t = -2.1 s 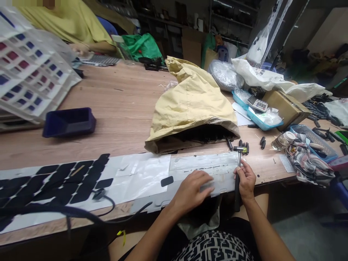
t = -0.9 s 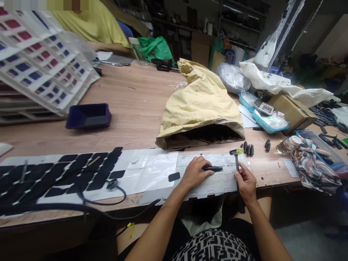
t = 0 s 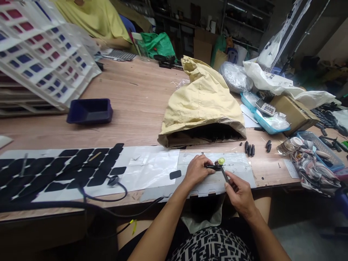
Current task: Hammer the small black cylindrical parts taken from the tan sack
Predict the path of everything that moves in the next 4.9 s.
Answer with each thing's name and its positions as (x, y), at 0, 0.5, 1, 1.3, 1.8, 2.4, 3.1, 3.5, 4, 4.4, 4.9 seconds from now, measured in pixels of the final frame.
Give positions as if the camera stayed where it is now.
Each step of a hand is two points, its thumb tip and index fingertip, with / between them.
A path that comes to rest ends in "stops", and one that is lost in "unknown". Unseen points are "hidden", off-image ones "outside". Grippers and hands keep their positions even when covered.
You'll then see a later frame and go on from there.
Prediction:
small hammer with yellow tip: (226, 176) (236, 167) (234, 166) (251, 167) (250, 167) (244, 165) (226, 177) (228, 177) (237, 168) (237, 168) (251, 168)
small black cylindrical part: (246, 147) (246, 147) (246, 147) (246, 147) (245, 145) (213, 168) (212, 168) (212, 168) (213, 171) hidden hidden
left hand: (213, 170)/(213, 166) (214, 177)/(213, 173) (210, 208)/(210, 202) (227, 168)/(228, 166) (248, 147)/(244, 147) (212, 170)/(213, 168) (212, 171)/(213, 168) (211, 171)/(213, 168) (213, 173)/(213, 170) (207, 207)/(210, 203) (236, 158)/(236, 156)
right hand: (227, 184)/(224, 171) (235, 169)/(234, 160) (234, 170)/(234, 162) (248, 169)/(252, 163) (249, 169)/(251, 163) (242, 168)/(244, 160) (227, 186)/(223, 172) (230, 185)/(226, 172) (235, 173)/(234, 163) (235, 170)/(235, 162) (250, 172)/(252, 164)

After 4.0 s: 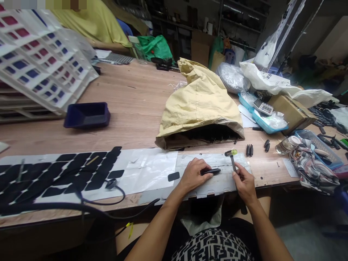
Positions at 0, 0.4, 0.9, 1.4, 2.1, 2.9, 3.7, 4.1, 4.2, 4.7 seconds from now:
small hammer with yellow tip: (235, 168) (236, 168) (250, 168) (249, 168) (244, 167) (222, 178) (225, 177) (234, 169) (238, 167) (239, 167)
small black cylindrical part: (248, 150) (248, 150) (248, 150) (248, 150) (214, 169) (212, 168) (213, 168) (214, 168) (215, 170) hidden
left hand: (211, 174)/(211, 171) (205, 208)/(209, 204) (234, 158)/(234, 156) (248, 154)/(247, 151) (213, 172)/(215, 167) (212, 171)/(214, 154) (211, 171)/(213, 153) (212, 171)/(215, 165) (213, 174)/(216, 171) (213, 213)/(218, 198)
right hand: (234, 173)/(233, 163) (234, 170)/(234, 162) (249, 171)/(251, 164) (247, 172)/(249, 165) (243, 170)/(245, 162) (225, 185)/(220, 172) (227, 184)/(222, 172) (234, 174)/(233, 163) (237, 169)/(237, 160) (239, 169)/(240, 162)

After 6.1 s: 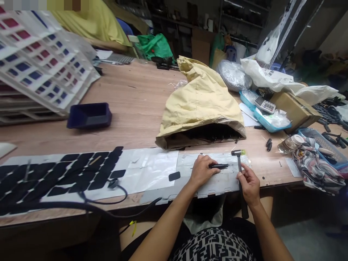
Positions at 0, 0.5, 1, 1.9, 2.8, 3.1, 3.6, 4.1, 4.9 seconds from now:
small hammer with yellow tip: (240, 169) (224, 179) (231, 178) (238, 167) (238, 166) (239, 167) (231, 176) (224, 179) (241, 167)
left hand: (219, 169)/(218, 165) (219, 167)/(219, 166) (219, 168)/(219, 165) (216, 184)/(217, 176) (215, 141)/(212, 139) (215, 166)/(215, 164) (216, 168)/(217, 164) (215, 167)/(218, 163) (216, 172)/(218, 168)
right hand: (239, 173)/(239, 163) (228, 185)/(222, 172) (233, 183)/(229, 171) (237, 170)/(237, 161) (238, 171)/(238, 161) (238, 171)/(238, 162) (232, 182)/(231, 171) (227, 184)/(222, 172) (240, 168)/(240, 160)

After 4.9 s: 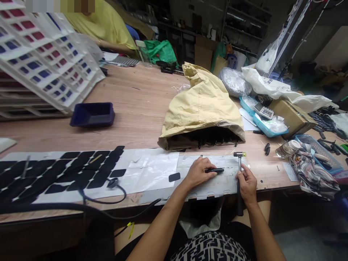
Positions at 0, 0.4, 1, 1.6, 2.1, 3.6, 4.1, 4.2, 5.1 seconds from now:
small hammer with yellow tip: (240, 170) (237, 171) (237, 171) (237, 170) (221, 184) (234, 171) (233, 170) (234, 170) (230, 177)
small black cylindrical part: hidden hidden hidden hidden hidden hidden hidden (196, 145) (210, 171)
left hand: (215, 175)/(217, 171) (211, 214)/(214, 204) (205, 139)/(198, 141) (211, 176)/(211, 170) (211, 174)/(210, 171) (210, 216)/(211, 202) (204, 146)/(198, 144) (201, 146)/(197, 144) (210, 174)/(209, 171)
right hand: (239, 171)/(239, 163) (235, 173)/(236, 164) (236, 174)/(236, 165) (236, 173)/(237, 164) (224, 190)/(221, 178) (232, 174)/(233, 165) (233, 174)/(233, 165) (233, 174)/(233, 165) (230, 184)/(229, 172)

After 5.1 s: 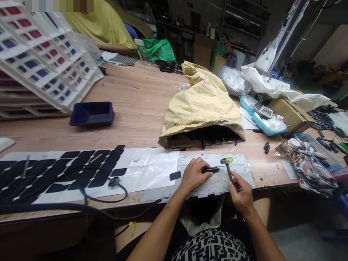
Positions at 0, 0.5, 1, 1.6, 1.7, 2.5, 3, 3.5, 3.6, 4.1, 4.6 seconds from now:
small hammer with yellow tip: (230, 175) (219, 183) (225, 181) (234, 170) (234, 169) (233, 170) (232, 172) (220, 177) (219, 177) (224, 176) (233, 168)
small black cylindrical part: (210, 170) (209, 170) (210, 170) (207, 190) hidden hidden hidden hidden hidden hidden hidden
small black cylindrical part: (203, 144) (203, 144) (203, 144) (203, 144) (203, 144) (203, 146) (213, 166) (212, 166) (212, 166) (211, 166) (212, 203)
left hand: (211, 172)/(210, 170) (211, 172)/(209, 171) (210, 172)/(209, 171) (213, 201)/(213, 195) (214, 202)/(215, 193) (204, 150)/(202, 149) (211, 169)/(212, 166) (210, 168)/(210, 166) (210, 168)/(210, 166) (210, 169)/(210, 166) (211, 205)/(213, 199)
right hand: (230, 182)/(229, 171) (223, 189)/(218, 177) (227, 187)/(224, 175) (232, 173)/(233, 164) (232, 173)/(233, 164) (233, 173)/(233, 164) (231, 176)/(231, 167) (221, 184)/(218, 171) (221, 183)/(217, 172) (225, 182)/(223, 171) (233, 170)/(233, 162)

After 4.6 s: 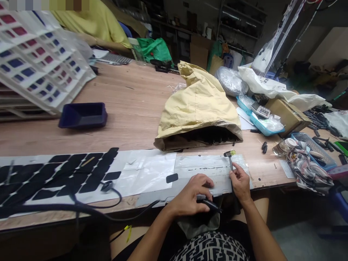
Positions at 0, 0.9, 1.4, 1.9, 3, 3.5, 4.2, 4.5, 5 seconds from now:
small hammer with yellow tip: (232, 168) (231, 169) (231, 169) (231, 170) (220, 179) (225, 177) (232, 170) stops
small black cylindrical part: hidden hidden (208, 162) (209, 165) (208, 167) (209, 167) (205, 206) hidden hidden
left hand: (210, 207)/(211, 201) (214, 143)/(208, 143) (203, 164)/(204, 162) (209, 167)/(210, 164) (209, 169)/(211, 166) (209, 169)/(211, 166) (210, 216)/(213, 207) (214, 173)/(213, 167) (213, 143)/(209, 143)
right hand: (231, 171)/(232, 163) (230, 172)/(230, 164) (230, 172)/(230, 163) (230, 172)/(230, 164) (222, 185)/(217, 173) (226, 183)/(224, 171) (231, 173)/(231, 165) stops

